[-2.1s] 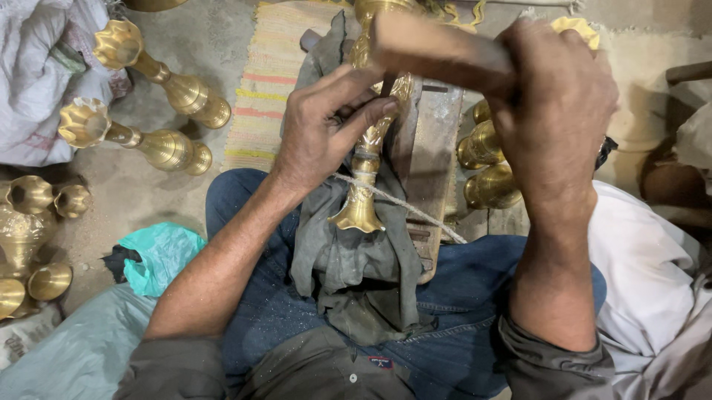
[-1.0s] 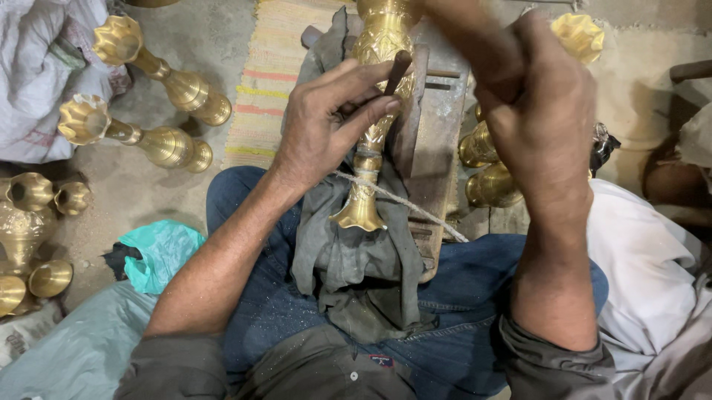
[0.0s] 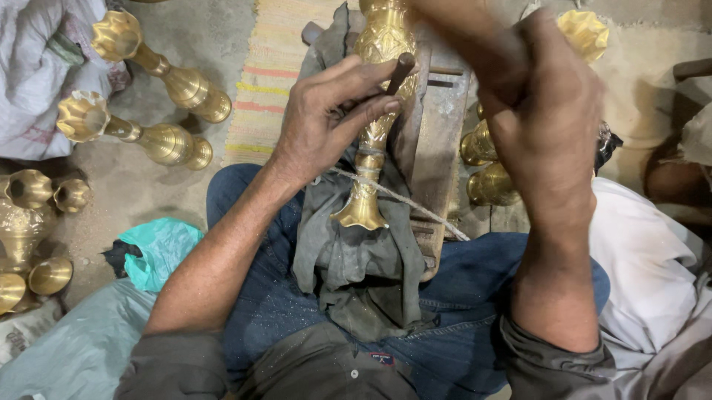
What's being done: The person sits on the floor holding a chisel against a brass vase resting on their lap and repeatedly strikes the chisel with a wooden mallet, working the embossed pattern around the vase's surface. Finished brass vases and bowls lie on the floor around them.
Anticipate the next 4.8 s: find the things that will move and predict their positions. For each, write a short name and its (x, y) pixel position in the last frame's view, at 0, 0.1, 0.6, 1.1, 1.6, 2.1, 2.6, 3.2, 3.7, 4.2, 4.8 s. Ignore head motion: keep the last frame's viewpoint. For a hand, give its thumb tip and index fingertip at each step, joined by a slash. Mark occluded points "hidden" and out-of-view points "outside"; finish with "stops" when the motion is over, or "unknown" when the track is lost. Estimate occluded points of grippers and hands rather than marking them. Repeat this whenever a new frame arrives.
wooden mallet: (478, 39) (446, 49) (486, 38) (486, 30) (460, 39) (477, 30) (468, 32) (495, 26) (490, 20) (456, 30) (458, 37)
dark metal chisel: (398, 76) (393, 86) (397, 77) (387, 71) (386, 67) (380, 65) (390, 71) (396, 69) (375, 64) (398, 68) (398, 70)
left hand: (393, 110)/(394, 72) (394, 110)/(396, 72) (393, 111)/(393, 76) (387, 105)/(384, 69) (388, 95)/(384, 56) (387, 98)/(384, 63) (390, 109)/(390, 68) (396, 105)/(394, 69) (385, 95)/(388, 61) (392, 101)/(398, 64) (390, 102)/(400, 61)
right hand: (502, 79)/(519, 44) (498, 77)/(518, 42) (497, 88)/(517, 54) (517, 71)/(525, 25) (500, 71)/(517, 34) (520, 66)/(531, 42) (512, 73)/(527, 36) (497, 65)/(510, 43) (491, 53)/(515, 34) (498, 55)/(521, 41) (488, 58)/(506, 32)

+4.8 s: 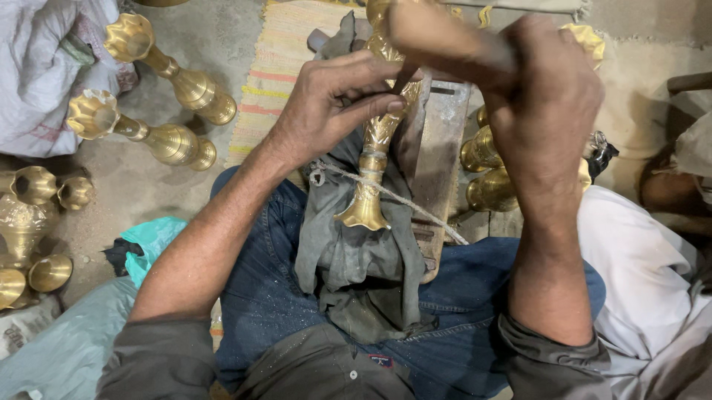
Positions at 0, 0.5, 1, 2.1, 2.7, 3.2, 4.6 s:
wooden mallet: (462, 47) (502, 41) (445, 50) (463, 44) (535, 38) (470, 43) (440, 57)
dark metal chisel: (404, 77) (403, 78) (399, 85) (393, 72) (429, 88) (395, 78) (386, 86)
left hand: (396, 107)/(406, 68) (396, 109)/(407, 75) (394, 109)/(404, 74) (392, 106)/(401, 70) (413, 114)/(426, 76) (391, 106)/(399, 72) (384, 95)/(382, 79)
right hand: (490, 67)/(507, 43) (481, 72)/(502, 29) (488, 78)/(502, 44) (500, 74)/(516, 47) (490, 45)/(515, 38) (501, 65)/(514, 50) (480, 80)/(497, 48)

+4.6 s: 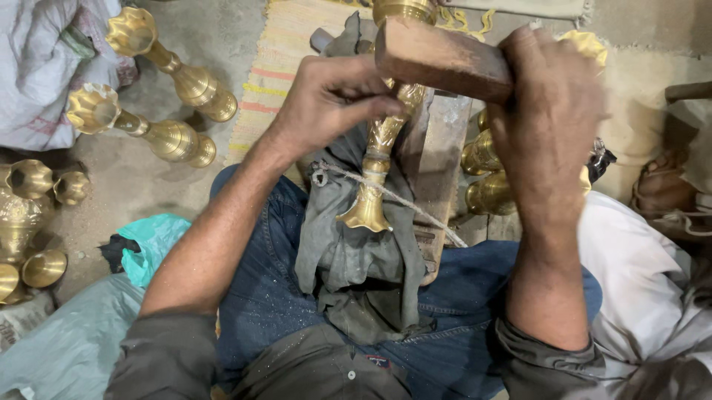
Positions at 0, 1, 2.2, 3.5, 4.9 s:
wooden mallet: (448, 61) (504, 46) (460, 68) (512, 65) (474, 72)
dark metal chisel: (394, 89) (405, 73) (418, 95) stops
left hand: (392, 97)/(390, 82) (402, 102)/(399, 62) (408, 124)/(402, 104) (407, 124)/(399, 107) (406, 124)/(403, 101)
right hand: (487, 85)/(506, 54) (460, 91)/(516, 31) (489, 111)/(512, 94) (485, 109)/(505, 86) (496, 111)/(508, 95)

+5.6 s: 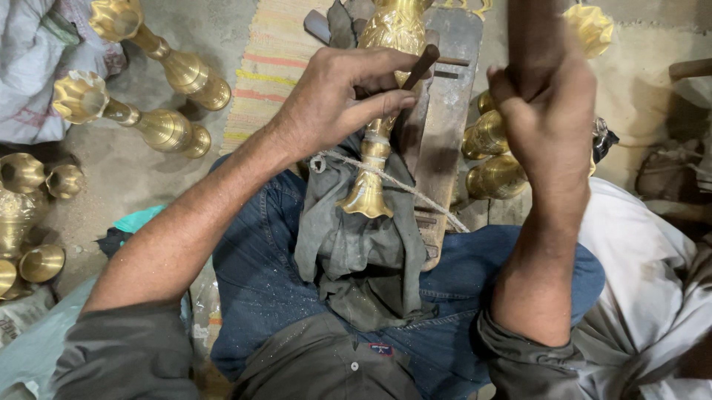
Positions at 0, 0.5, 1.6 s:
wooden mallet: (534, 39) (469, 51) (520, 38)
right hand: (497, 81)/(521, 52) (504, 87)/(523, 70) (503, 77)/(532, 66)

